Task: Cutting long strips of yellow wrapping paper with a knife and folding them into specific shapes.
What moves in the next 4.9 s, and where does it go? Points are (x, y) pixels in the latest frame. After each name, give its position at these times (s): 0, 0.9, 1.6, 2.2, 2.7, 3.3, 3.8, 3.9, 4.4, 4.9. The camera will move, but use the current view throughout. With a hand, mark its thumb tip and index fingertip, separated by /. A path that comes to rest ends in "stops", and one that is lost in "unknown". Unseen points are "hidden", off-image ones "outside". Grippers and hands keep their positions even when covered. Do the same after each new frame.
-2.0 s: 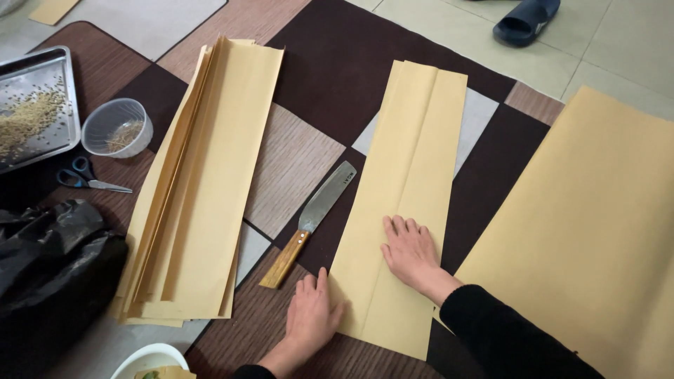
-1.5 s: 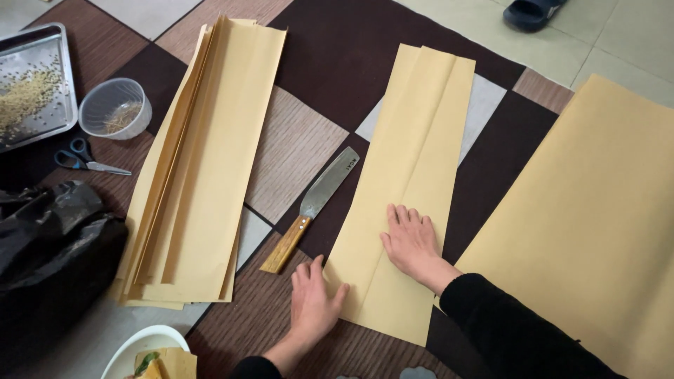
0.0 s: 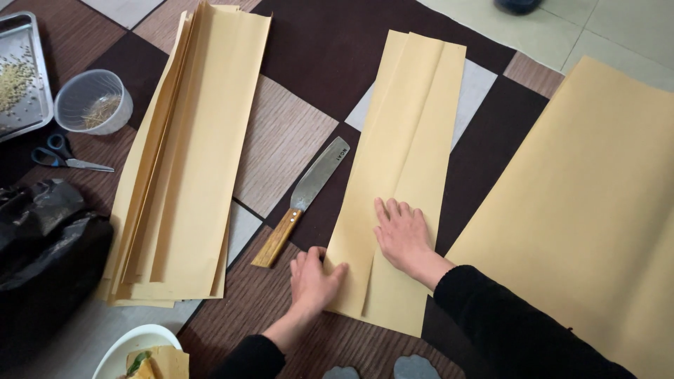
narrow yellow paper strip: (383, 168) (384, 166) (258, 174) (224, 154) stops
wide yellow paper strip: (419, 179) (419, 179) (419, 179) (419, 179) (419, 179) (419, 179) (419, 179) (419, 179) (404, 157) (413, 167)
knife with wooden handle: (301, 202) (301, 202) (301, 202) (301, 202) (301, 207) (280, 201) (288, 198) stops
left hand: (342, 268)/(324, 256) (305, 274)/(313, 265) (215, 309)/(214, 292) (177, 245)/(157, 232) (297, 241)/(278, 208) (284, 234)/(268, 210) (330, 260)/(316, 232) (332, 259)/(315, 231) (342, 265)/(335, 227) (387, 287)/(391, 235)
right hand: (379, 228)/(382, 197) (393, 189)/(402, 177) (266, 183)/(287, 157) (309, 212)/(314, 192) (388, 213)/(388, 197) (390, 256)/(397, 210) (386, 256)/(393, 212) (386, 256)/(396, 211) (392, 252)/(407, 212) (407, 215)/(410, 212)

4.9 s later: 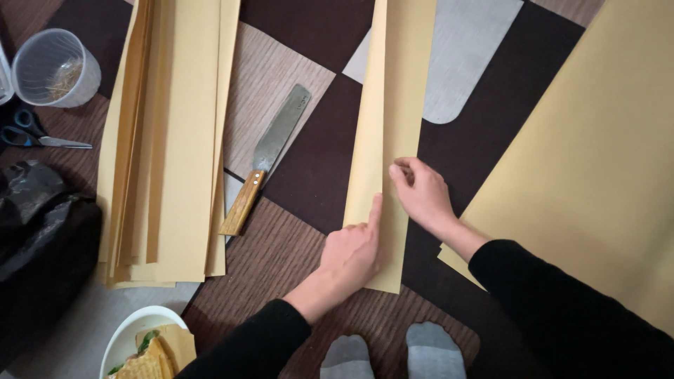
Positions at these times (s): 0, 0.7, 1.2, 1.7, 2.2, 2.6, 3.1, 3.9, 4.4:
left hand: (372, 247)/(375, 194) (356, 235)/(357, 199) (352, 260)/(358, 219) (353, 267)/(361, 225) stops
right hand: (391, 170)/(396, 166) (386, 194)/(394, 198) (395, 197)/(405, 202) (398, 194)/(408, 199) (399, 194)/(409, 200) stops

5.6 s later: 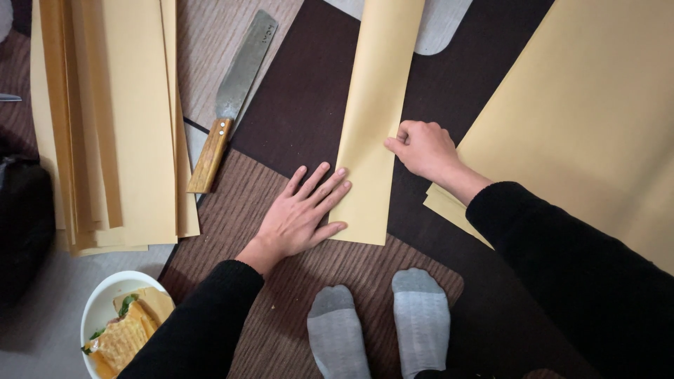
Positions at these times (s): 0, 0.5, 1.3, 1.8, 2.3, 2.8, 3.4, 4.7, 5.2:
left hand: (345, 226)/(350, 182) (346, 227)/(350, 183) (344, 227)/(348, 183) (344, 227)/(349, 183) (344, 227)/(348, 184) (343, 227)/(347, 184) (341, 229)/(345, 185) (320, 192)/(344, 160) (313, 257)/(352, 229)
right hand: (391, 144)/(402, 151) (389, 145)/(402, 153) (389, 146)/(402, 153) (389, 145)/(401, 153) (389, 145)/(402, 153) (388, 147)/(404, 152) (344, 185)/(333, 166) (358, 154)/(336, 133) (365, 152)/(336, 134)

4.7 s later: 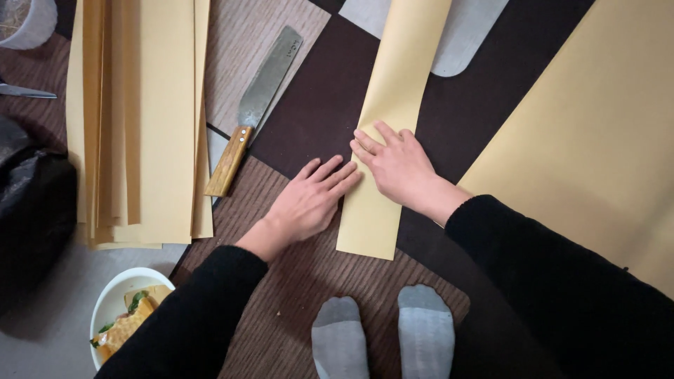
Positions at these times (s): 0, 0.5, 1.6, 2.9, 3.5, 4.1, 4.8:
left hand: (334, 199)/(360, 170) (324, 263)/(364, 238) (343, 224)/(352, 183) (342, 230)/(351, 191) (341, 230)/(350, 193) (336, 233)/(347, 194) (338, 234)/(347, 200)
right hand: (373, 164)/(353, 143) (380, 163)/(352, 144) (368, 186)/(349, 160) (368, 134)/(358, 113) (367, 157)/(355, 135) (370, 117)/(361, 90) (359, 185)/(352, 150)

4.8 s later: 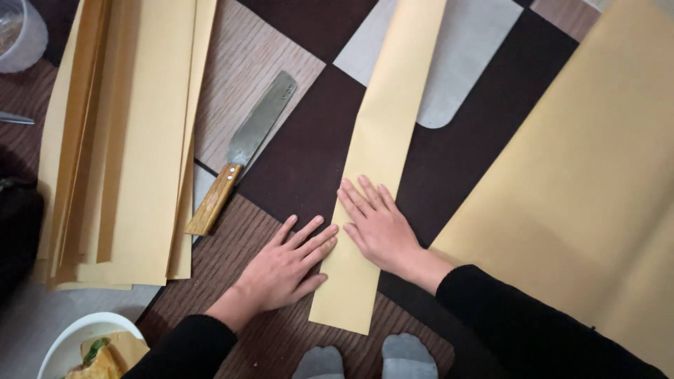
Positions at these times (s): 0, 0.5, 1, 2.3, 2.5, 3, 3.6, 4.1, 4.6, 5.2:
wide yellow paper strip: (384, 128) (377, 125) (384, 127) (376, 133) (376, 134) (377, 133) (375, 139) (374, 140) (378, 136) (374, 139)
left hand: (324, 278)/(333, 242) (328, 280)/(333, 238) (340, 277)/(335, 246) (348, 173)/(355, 136) (348, 173)/(355, 137) (348, 170)/(355, 135) (349, 173)/(356, 139) (348, 172)/(354, 140) (352, 174)/(358, 140) (347, 175)/(353, 142)
right hand: (346, 226)/(339, 190) (356, 172)/(348, 141) (360, 140)/(357, 108) (363, 131)/(347, 109) (363, 128)/(346, 104) (358, 121)/(349, 96) (359, 112)/(355, 86) (360, 74)/(359, 50) (351, 120)/(354, 88) (350, 79)/(364, 46)

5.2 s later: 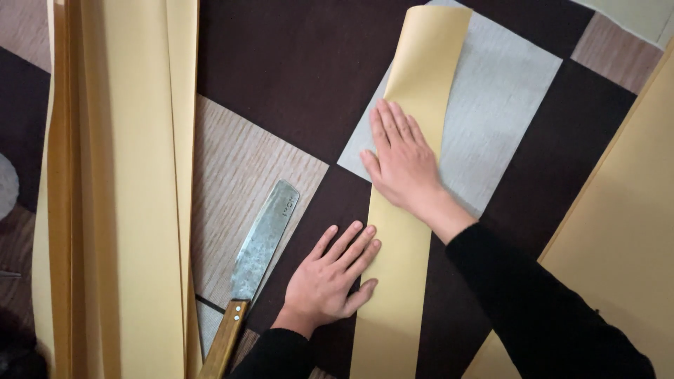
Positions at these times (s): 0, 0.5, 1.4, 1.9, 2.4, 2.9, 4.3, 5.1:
wide yellow paper strip: (400, 230) (400, 229) (396, 229) (397, 220) (397, 213) (410, 213) (425, 264) (410, 210)
left hand: (373, 280)/(377, 238) (370, 278)/(374, 236) (369, 279)/(372, 238) (367, 278)/(372, 234) (368, 275)/(374, 232) (377, 278)/(382, 238) outside/(382, 367) (388, 374)/(371, 320)
right hand: (364, 151)/(377, 108) (364, 118)/(380, 79) (366, 77)/(381, 40) (367, 72)/(382, 36) (361, 142)/(372, 103) (356, 251)/(365, 203) (423, 305)/(421, 275) (413, 329)/(403, 292)

